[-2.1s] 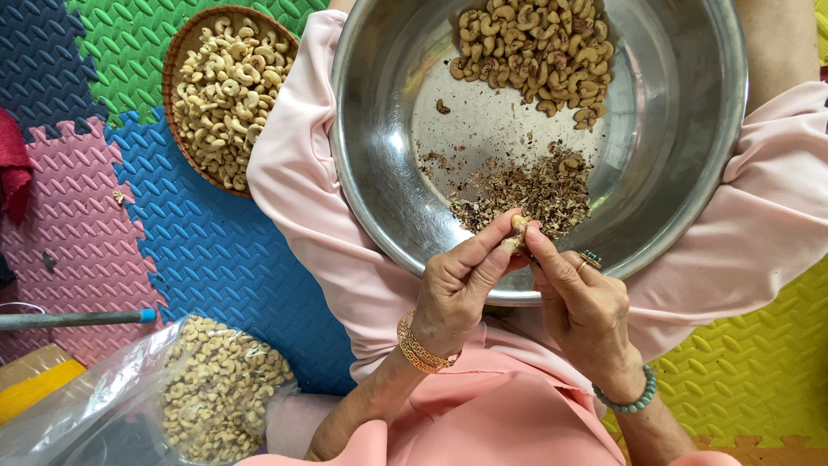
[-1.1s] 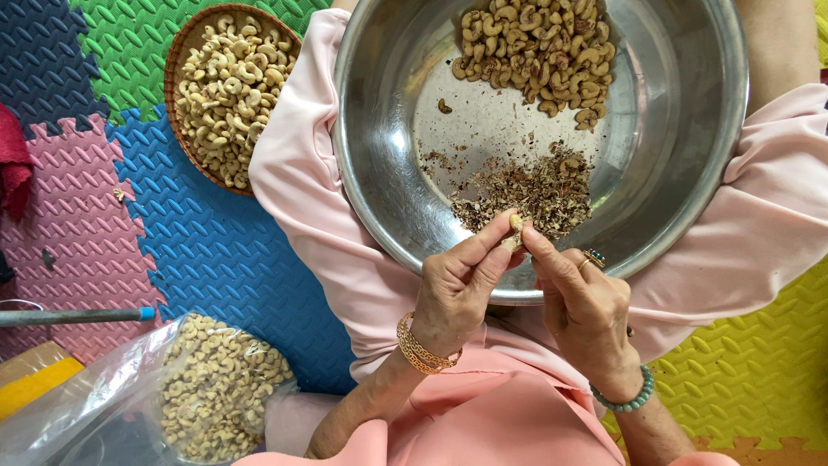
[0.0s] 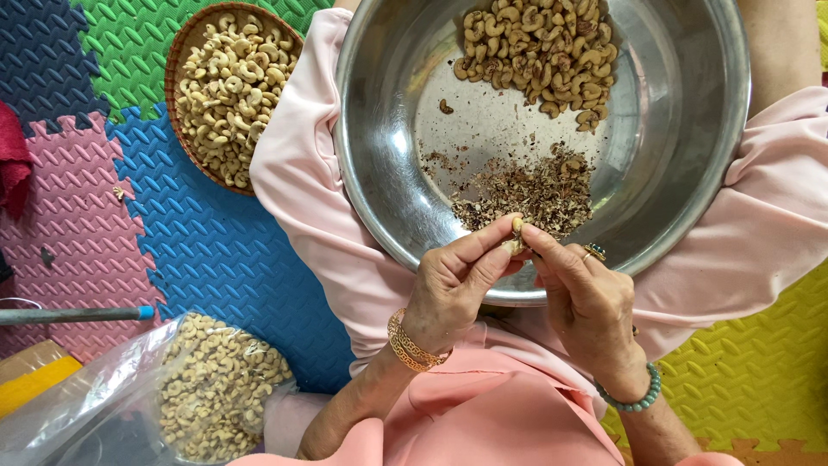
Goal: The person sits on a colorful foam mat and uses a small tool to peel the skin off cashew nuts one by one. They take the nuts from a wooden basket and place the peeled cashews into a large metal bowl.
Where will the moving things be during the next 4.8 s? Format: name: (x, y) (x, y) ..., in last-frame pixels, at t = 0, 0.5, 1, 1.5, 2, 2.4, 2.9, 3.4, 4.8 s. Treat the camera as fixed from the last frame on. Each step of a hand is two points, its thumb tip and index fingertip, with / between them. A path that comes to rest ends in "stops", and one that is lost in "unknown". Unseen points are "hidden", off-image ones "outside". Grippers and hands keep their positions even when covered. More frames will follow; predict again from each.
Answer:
small dark peeling knife: (529, 254) (529, 252) (533, 253) (527, 244) (531, 249) (536, 250) (551, 247) (536, 251) (538, 254)
left hand: (507, 252)/(516, 217) (506, 249)/(517, 217) (504, 248)/(516, 222) (490, 231)/(507, 204) (501, 232)/(512, 203) (504, 239)/(512, 208) (501, 244)/(518, 220) (503, 241)/(512, 210) (509, 245)/(518, 212)
right hand: (541, 260)/(525, 231) (537, 255)/(521, 231) (541, 259)/(525, 233) (537, 262)/(521, 228) (536, 259)/(525, 225) (538, 258)/(529, 226) (555, 256)/(542, 225) (544, 263)/(527, 228) (541, 261)/(527, 225)

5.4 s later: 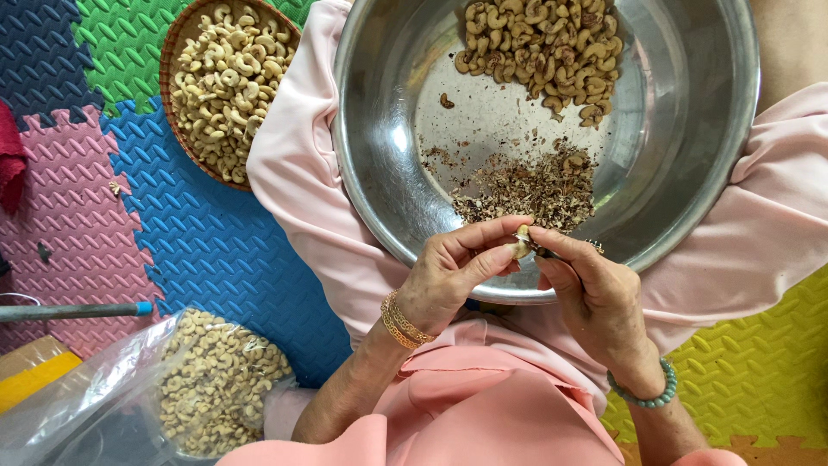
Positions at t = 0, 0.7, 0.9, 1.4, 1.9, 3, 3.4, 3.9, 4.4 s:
right hand: (546, 260)/(533, 232) (555, 262)/(533, 231) (552, 261)/(532, 230) (553, 262)/(533, 231) (555, 263)/(539, 233) (547, 259)/(531, 219) (538, 261)/(529, 221) (539, 255)/(533, 216) (536, 257)/(533, 214)

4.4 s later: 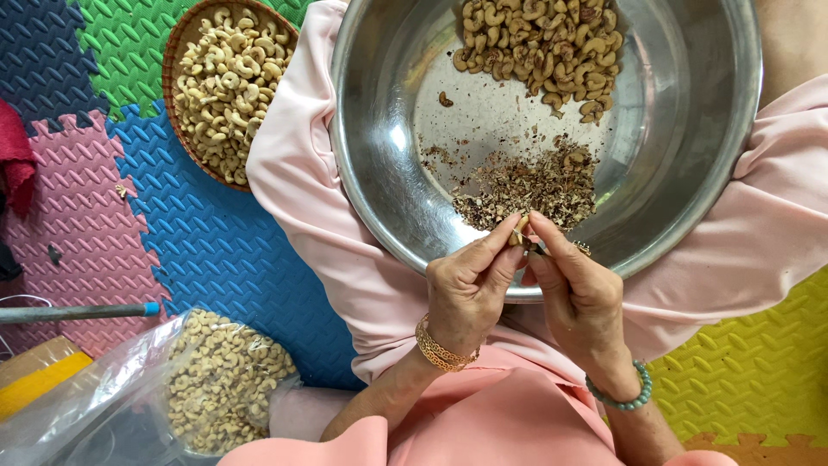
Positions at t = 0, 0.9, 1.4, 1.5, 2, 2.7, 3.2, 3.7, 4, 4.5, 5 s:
pale cashew nut: (519, 229) (510, 225) (525, 244) (528, 246) (509, 238) (507, 239) (509, 239) (518, 239) (530, 246) (521, 242) (521, 243)
small dark peeling knife: (534, 249) (547, 242) (561, 251) (568, 252) (547, 250) (531, 252) (546, 249) (548, 250) (578, 251) (548, 253) (538, 261)
left hand: (518, 248)/(517, 216) (514, 242)/(515, 211) (523, 259)/(521, 231) (527, 269)/(521, 232) (503, 247)/(497, 218) (508, 254)/(502, 218) (505, 250)/(502, 219) (504, 237)/(521, 223) (513, 247)/(533, 240) (520, 257)/(525, 226) (519, 255)/(522, 225)
right hand: (535, 257)/(531, 214) (556, 244)/(535, 213) (546, 247)/(537, 225) (551, 250)/(542, 230) (558, 260)/(537, 224) (538, 264)/(525, 231) (555, 259)/(536, 227) (551, 258)/(536, 220) (542, 248)/(544, 236) (556, 269)/(550, 224) (540, 274)/(544, 228)

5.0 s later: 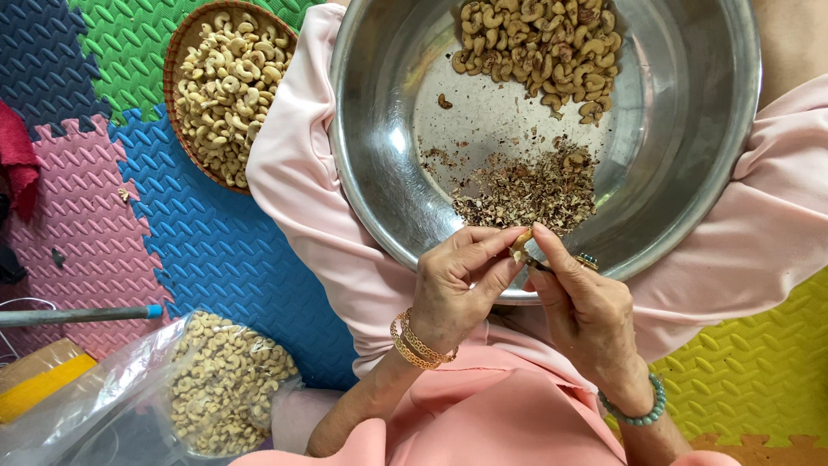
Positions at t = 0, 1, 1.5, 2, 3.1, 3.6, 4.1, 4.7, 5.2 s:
pale cashew nut: (520, 246) (518, 252) (518, 252) (510, 240) (499, 241) (502, 240) (510, 259) stops
small dark peeling knife: (537, 264) (537, 267) (538, 261) (567, 288) (538, 268) (521, 267) (538, 263) (526, 266) (523, 271)
left hand: (518, 258)/(520, 228) (518, 272)/(517, 239) (520, 269)/(516, 239) (503, 256)/(519, 234) (500, 257)/(495, 225) (490, 244)/(492, 225) (499, 257)/(512, 239) (495, 260)/(506, 232) (495, 263)/(507, 235)
right hand: (539, 277)/(543, 231) (540, 278)/(538, 238) (541, 275)/(538, 239) (570, 260)/(545, 223) (548, 277)/(526, 239) (528, 283)/(527, 235) (542, 275)/(530, 234) (536, 281)/(524, 244) (532, 287)/(523, 250)

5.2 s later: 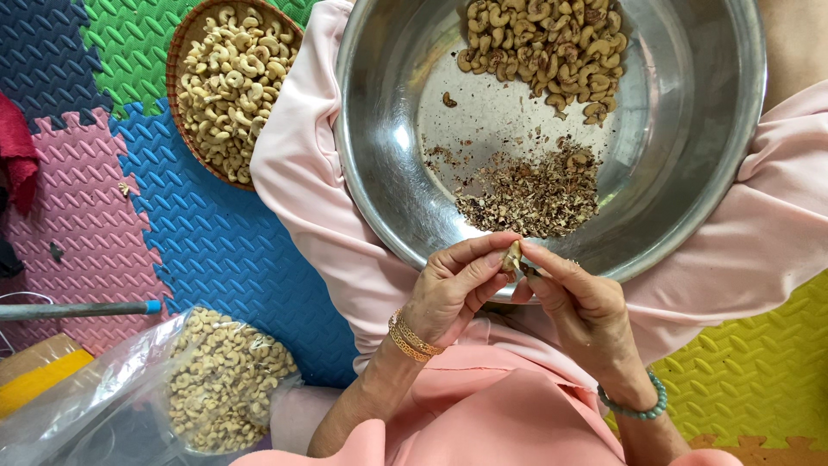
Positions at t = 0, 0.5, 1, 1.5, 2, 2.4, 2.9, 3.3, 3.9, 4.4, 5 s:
pale cashew nut: (511, 256) (513, 260) (515, 261) (520, 247) (518, 239) (523, 240) (515, 253) (274, 151) hidden hidden hidden
small dark peeling knife: (528, 269) (530, 270) (533, 270) (542, 264) (538, 264) (565, 260) (561, 277) (582, 264) (576, 263) (576, 254) (548, 216)
brownish cashew nut: (448, 100) (448, 100) (448, 100) (448, 100) (448, 100) (448, 100) (448, 100) (448, 100) (477, 125) (489, 135) (526, 189)
left hand: (499, 262)/(511, 234) (501, 264)/(513, 238) (501, 266)/(514, 240) (506, 251)/(518, 228) (518, 261)/(509, 217) (513, 250)/(515, 221) (513, 271)/(511, 237) (259, 143)/(261, 138) (448, 111)/(456, 89) (478, 137)/(488, 131) (513, 185)/(523, 172)
right hand: (537, 286)/(528, 249) (539, 283)/(527, 250) (541, 282)/(530, 253) (555, 275)/(533, 245) (545, 277)/(533, 239) (539, 256)/(536, 229) (533, 260)/(529, 243) (577, 230)/(553, 211) (559, 208)/(551, 228) (582, 198)/(556, 181) (548, 235)/(539, 194)

